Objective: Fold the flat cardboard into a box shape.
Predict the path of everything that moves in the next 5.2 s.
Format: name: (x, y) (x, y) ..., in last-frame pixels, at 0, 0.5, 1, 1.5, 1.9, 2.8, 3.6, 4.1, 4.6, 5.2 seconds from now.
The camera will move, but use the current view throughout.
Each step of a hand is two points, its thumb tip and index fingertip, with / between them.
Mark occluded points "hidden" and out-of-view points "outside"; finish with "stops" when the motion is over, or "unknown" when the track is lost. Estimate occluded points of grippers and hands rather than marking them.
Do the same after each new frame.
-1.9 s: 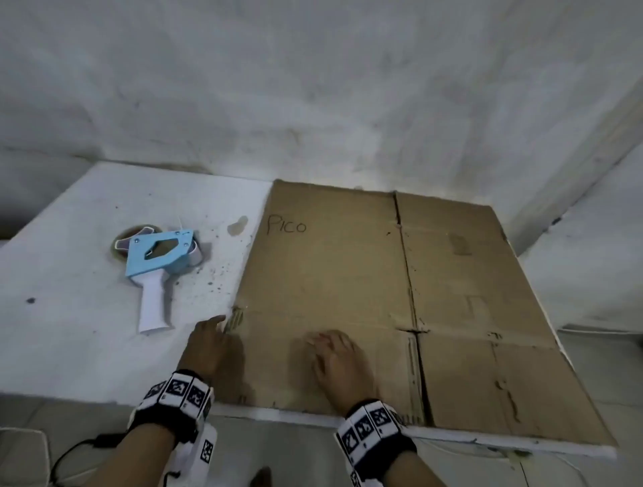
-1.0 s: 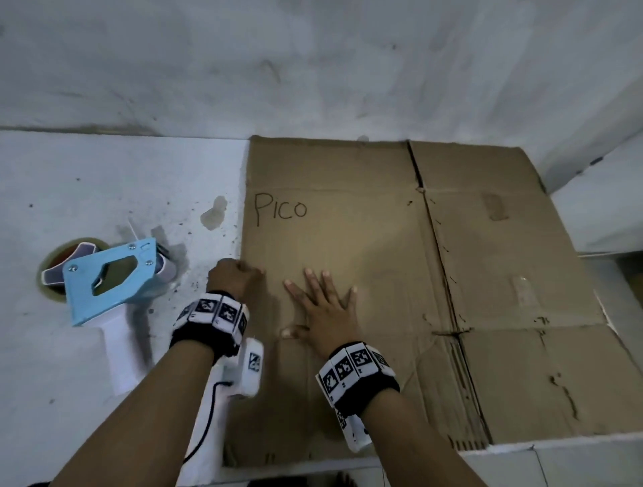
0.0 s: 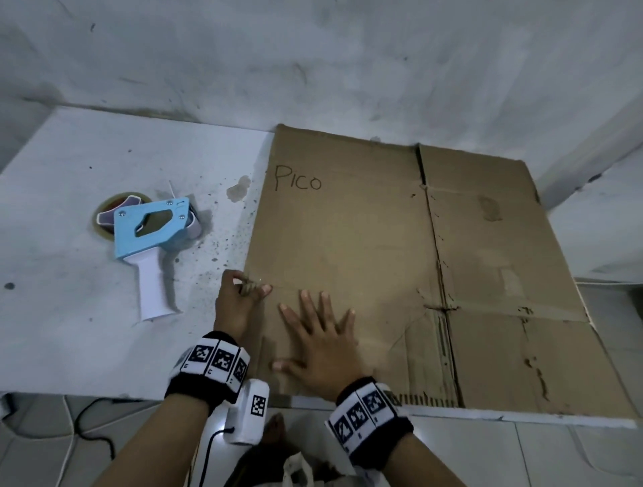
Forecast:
brown cardboard box: (417, 271) (412, 268) (425, 261) (419, 246) (415, 245) (424, 236) (467, 150) (446, 183) (431, 170) (429, 176)
left hand: (274, 286)/(254, 278) (250, 344)/(246, 360) (232, 305)/(223, 299) (338, 295)/(330, 280) (395, 281)/(392, 254) (396, 291)/(385, 265) (577, 115)/(567, 52) (511, 72)/(511, 29) (574, 4)/outside outside
right hand: (272, 353)/(284, 303) (287, 398)/(286, 331) (372, 342)/(373, 334) (403, 288)/(409, 274) (428, 324)/(440, 292) (511, 306)/(519, 287) outside outside outside outside

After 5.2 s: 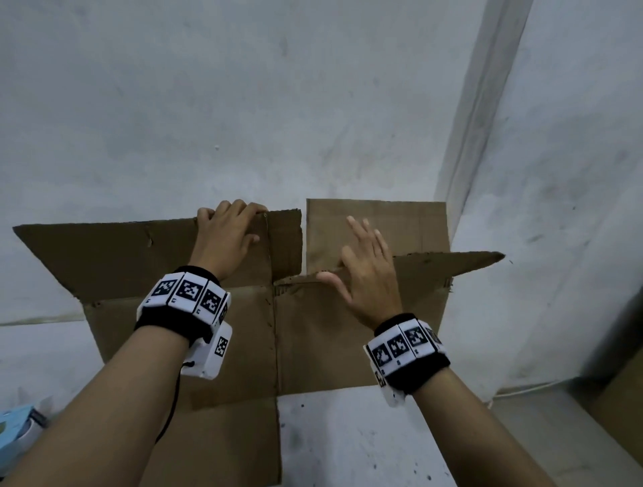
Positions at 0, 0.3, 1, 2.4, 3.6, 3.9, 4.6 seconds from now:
brown cardboard box: (266, 331) (262, 336) (257, 329) (281, 340) (273, 349) (257, 360) (257, 376)
left hand: (254, 230)/(261, 206) (256, 232)/(262, 206) (252, 235)/(261, 206) (247, 335)/(230, 274) (161, 280)/(156, 290) (176, 318)/(117, 312) (185, 347)/(139, 327)
right hand: (321, 264)/(341, 264) (326, 358)/(334, 301) (290, 260)/(301, 225) (294, 305)/(289, 275) (261, 318)/(272, 312) (243, 365)/(251, 358) (317, 371)/(326, 356)

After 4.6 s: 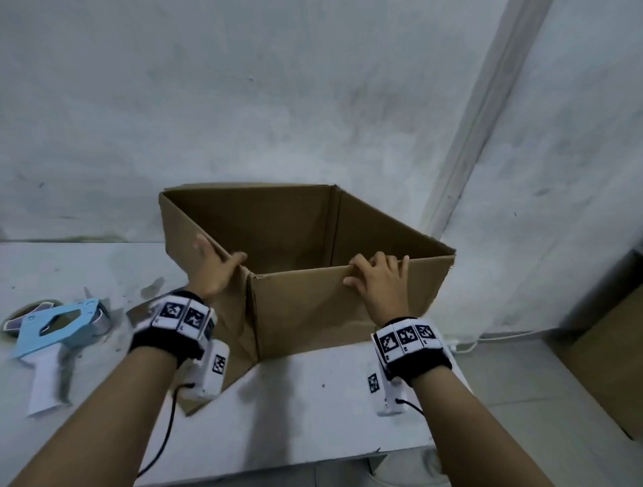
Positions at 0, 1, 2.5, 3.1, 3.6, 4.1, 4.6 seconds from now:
brown cardboard box: (296, 276) (275, 289) (263, 290) (261, 294) (250, 289) (238, 279) (255, 291)
left hand: (237, 249)/(196, 233) (174, 252)/(160, 241) (275, 328)/(266, 273) (263, 312)/(232, 262) (113, 297)/(108, 307) (173, 271)/(187, 245) (196, 274)/(192, 247)
right hand: (346, 274)/(352, 265) (345, 299)/(370, 274) (324, 272)/(331, 233) (330, 288)/(327, 265) (238, 311)/(257, 255) (232, 307)/(255, 251) (294, 287)/(308, 257)

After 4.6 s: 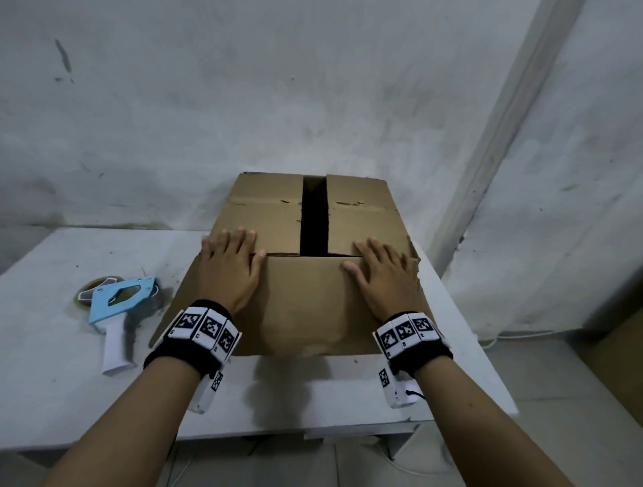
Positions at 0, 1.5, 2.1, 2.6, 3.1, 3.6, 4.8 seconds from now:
brown cardboard box: (306, 266) (311, 273) (306, 265) (301, 263) (321, 261) (329, 255) (333, 269)
left hand: (257, 250)/(251, 227) (151, 321)/(171, 292) (288, 255)/(284, 231) (310, 251)/(284, 238) (396, 236)/(369, 223) (391, 230)/(349, 217) (311, 256)/(295, 240)
right hand: (342, 262)/(351, 239) (452, 271)/(460, 255) (380, 266)/(374, 243) (407, 206)/(405, 194) (381, 188)/(381, 178) (383, 181)/(389, 162) (342, 240)/(318, 228)

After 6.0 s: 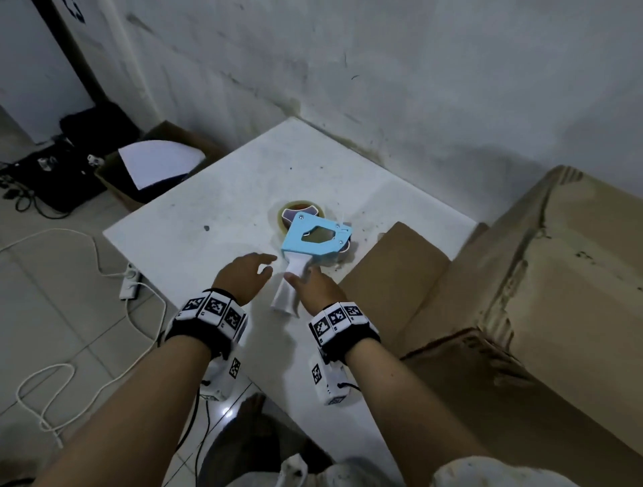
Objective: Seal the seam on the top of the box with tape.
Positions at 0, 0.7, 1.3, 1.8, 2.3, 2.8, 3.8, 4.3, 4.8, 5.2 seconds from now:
blue and white tape dispenser: (311, 238) (318, 224) (417, 95) (438, 41) (447, 40) (475, 44) outside (602, 28) outside outside
left hand: (266, 266)/(273, 255) (260, 214)/(274, 206) (307, 78)/(325, 78) (327, 7)/(358, 22) (350, 24)/(371, 11) (359, 58)/(381, 34) (347, 85)/(363, 81) (435, 63)/(435, 73) (532, 117)/(526, 110) (547, 174)/(577, 153)
right hand: (286, 274)/(306, 270) (309, 249)/(327, 245) (365, 144)/(374, 143) (366, 86)/(371, 108) (367, 80)/(377, 110) (401, 96)/(390, 109) (462, 17)/(455, 63) (500, 107)/(484, 119) outside outside

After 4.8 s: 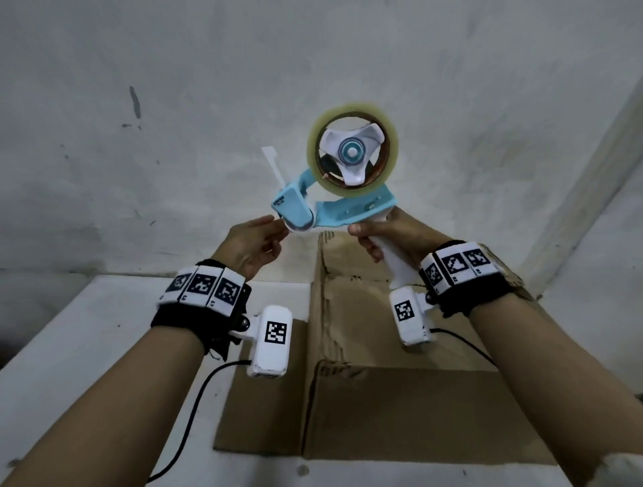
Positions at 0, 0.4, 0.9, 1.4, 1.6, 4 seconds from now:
blue and white tape dispenser: (340, 181) (378, 205) (427, 237) (414, 244) (414, 246) (430, 246)
left hand: (281, 220)/(276, 217) (308, 245)/(311, 231) (309, 264)/(291, 250) (309, 279)/(295, 265) (313, 282)/(299, 268) (324, 284)/(300, 286)
right hand: (342, 227)/(350, 226) (390, 250)/(404, 250) (454, 272)/(468, 269) (443, 277)/(446, 273) (439, 278)/(454, 275) (450, 275)/(459, 264)

